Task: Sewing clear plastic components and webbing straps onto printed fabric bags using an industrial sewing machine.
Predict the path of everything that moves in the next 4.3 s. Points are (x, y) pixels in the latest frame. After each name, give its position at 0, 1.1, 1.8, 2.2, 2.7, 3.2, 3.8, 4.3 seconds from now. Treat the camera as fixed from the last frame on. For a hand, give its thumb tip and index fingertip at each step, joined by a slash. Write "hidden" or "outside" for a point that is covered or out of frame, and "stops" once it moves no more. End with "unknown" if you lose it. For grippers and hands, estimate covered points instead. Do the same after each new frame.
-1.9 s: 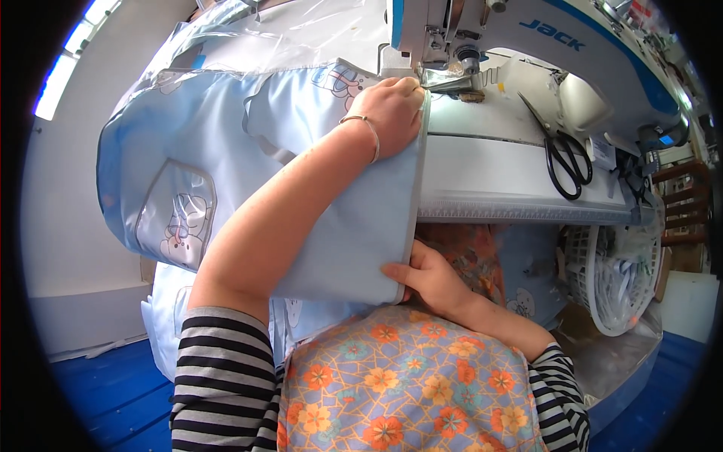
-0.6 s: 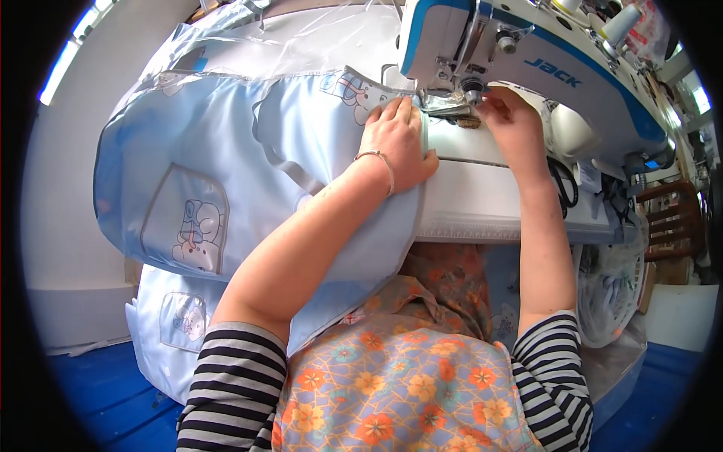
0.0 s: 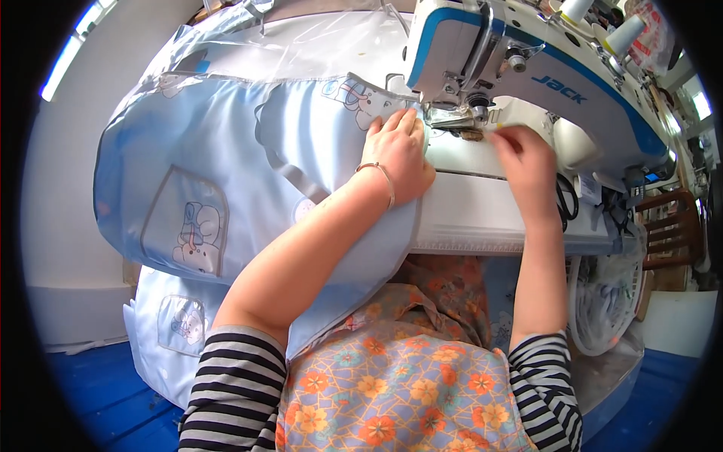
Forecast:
blue printed bag with clear panel and grey trim: (260, 179) (253, 176) (225, 184) (221, 222) (218, 216) (221, 221) (205, 219) (203, 220)
black scissors: (565, 198) (436, 180) (438, 221) (443, 249) (429, 228) (442, 232) (394, 200) (398, 192)
left hand: (418, 159)/(415, 120) (402, 122)/(403, 109) (360, 173)/(368, 163) (358, 221)/(364, 210) (357, 199)/(365, 191) (354, 234)/(361, 204) (326, 181)/(334, 161) (326, 178)/(334, 157)
right hand: (500, 139)/(504, 135) (456, 150)/(423, 171) (447, 205)/(424, 204) (439, 270)/(446, 231) (449, 247)/(434, 206) (452, 249)/(446, 215) (402, 215)/(396, 176) (411, 209)/(403, 173)

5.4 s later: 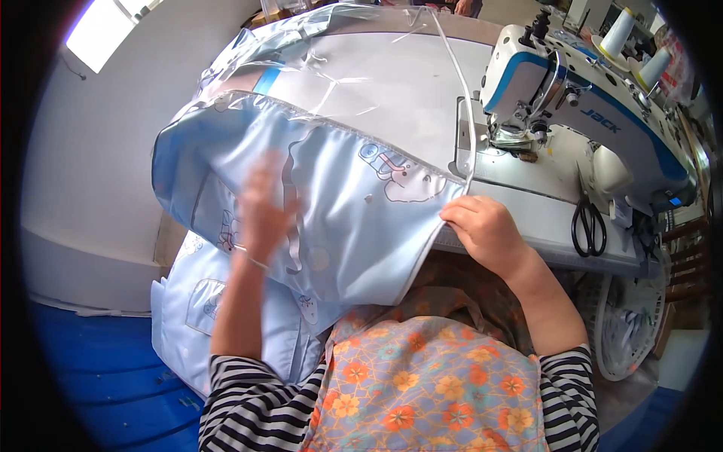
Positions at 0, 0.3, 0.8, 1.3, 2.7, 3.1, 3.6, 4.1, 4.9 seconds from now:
blue printed bag with clear panel and grey trim: (311, 186) (317, 193) (288, 169) (356, 33) hidden hidden hidden hidden hidden
blue printed fabric panel with pocket: (203, 311) (203, 311) (203, 311) (203, 311) (253, 312) (252, 314) (244, 195) (302, 144) (307, 164)
left hand: (288, 190)/(270, 160) (172, 181)/(148, 169) (166, 11)/outside outside (318, 292)/(309, 280) (269, 277)/(270, 281) (272, 69)/(279, 66) (432, 99)/(434, 84) (380, 133)/(394, 113)
right hand: (452, 223)/(446, 218) (492, 263)/(485, 260) (450, 271)/(447, 265) (370, 74)/(371, 68) (516, 228)/(507, 214) (514, 227)/(506, 213) (415, 264)/(406, 247) (520, 327)/(521, 324) (554, 410)/(555, 416)

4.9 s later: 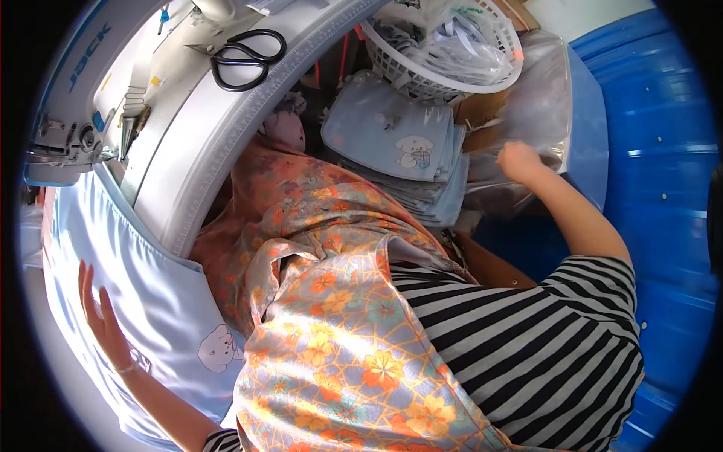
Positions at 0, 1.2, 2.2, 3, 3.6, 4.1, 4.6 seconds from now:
blue printed fabric panel with pocket: (141, 311) (153, 284) (153, 284) (153, 284) (153, 284) (153, 284) (151, 266)
clear plastic sheet: (525, 130) (91, 338) (162, 354) (114, 286) (114, 291) (99, 267) (104, 265)

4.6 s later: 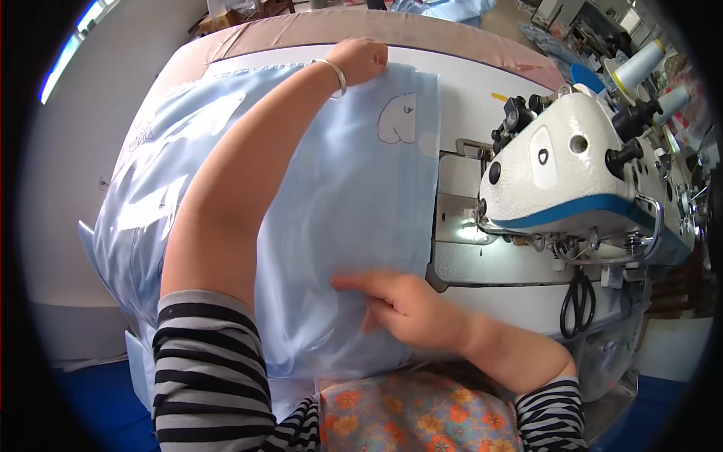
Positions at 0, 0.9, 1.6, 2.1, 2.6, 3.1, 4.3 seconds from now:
blue printed fabric panel with pocket: (282, 215) (234, 277) (245, 261) (256, 257) (254, 266) (256, 267) (266, 273)
clear plastic sheet: (299, 220) (233, 326) (252, 314) (282, 332) (277, 344) (286, 348) (297, 347)
left hand: (391, 69)/(374, 64) (361, 174)/(359, 166) (428, 201)/(428, 193) (445, 206)/(439, 200) (448, 208)/(449, 203) (444, 240)/(460, 217) (448, 211)/(459, 197)
right hand: (377, 303)/(336, 279) (402, 278)/(406, 236) (455, 307)/(453, 295) (430, 329)/(426, 323) (431, 339)/(423, 332) (443, 338)/(430, 334) (463, 358)/(466, 348)

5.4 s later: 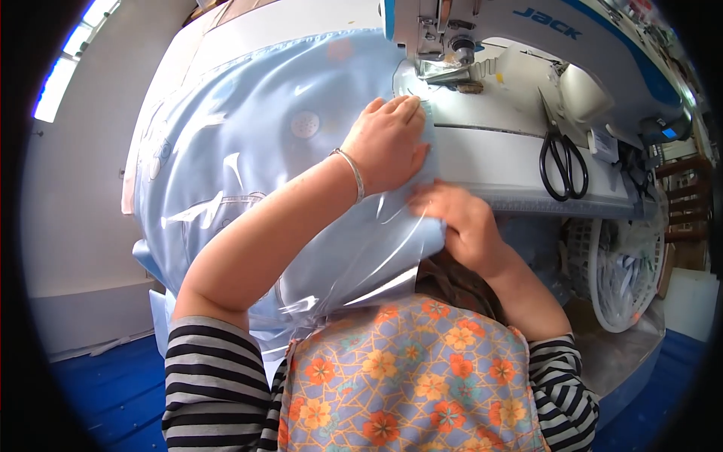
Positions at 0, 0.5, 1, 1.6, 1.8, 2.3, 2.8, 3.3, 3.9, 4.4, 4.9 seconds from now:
blue printed fabric panel with pocket: (277, 175) (277, 165) (265, 162) (258, 165) (266, 166) (252, 181) (292, 162) (293, 156) (291, 163) (268, 165) (266, 162)
clear plastic sheet: (277, 192) (277, 176) (267, 173) (261, 175) (268, 177) (254, 192) (285, 172) (284, 165) (287, 175) (273, 177) (271, 173)
grey webbing strap: hidden hidden hidden hidden hidden hidden hidden (608, 244) (589, 163) (439, 123) (341, 115)
left hand: (416, 139)/(420, 111) (417, 141)/(424, 113) (425, 137)/(430, 114) (426, 140)/(428, 124) (427, 149)/(433, 117) (431, 142)/(435, 110) (395, 138)/(410, 115) (391, 147)/(406, 115) (382, 157)/(391, 151) (395, 150)/(400, 148) (406, 137)/(412, 129)
right hand: (441, 222)/(418, 214) (443, 228)/(418, 209) (444, 218)/(418, 204) (446, 204)/(422, 187) (452, 210)/(429, 191) (408, 235)/(406, 205) (389, 272)/(383, 259) (603, 242)/(604, 243) (577, 166)/(576, 147) (390, 199)/(366, 175) (394, 143)/(389, 117)

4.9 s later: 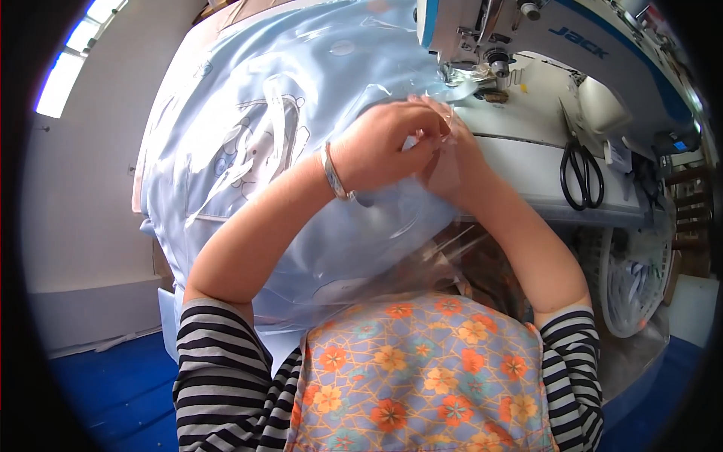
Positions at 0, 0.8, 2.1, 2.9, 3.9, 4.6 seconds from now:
blue printed fabric panel with pocket: (288, 158) (285, 157) (302, 143) (299, 142) (275, 200) (245, 170)
clear plastic sheet: (294, 169) (285, 168) (302, 154) (297, 153) (279, 220) (233, 192)
grey webbing strap: (367, 113) (358, 109) (377, 75) hidden (342, 108) hidden
left hand: (431, 138)/(437, 130) (428, 125)/(445, 105) (432, 111)/(442, 94) (371, 114)/(394, 78) (242, 315)/(233, 302) (131, 224)/(128, 205)
right hand: (416, 143)/(412, 116) (429, 198)/(409, 168) (462, 140)/(452, 131) (429, 196)/(408, 182) (446, 190)/(434, 163) (357, 207)/(345, 167)

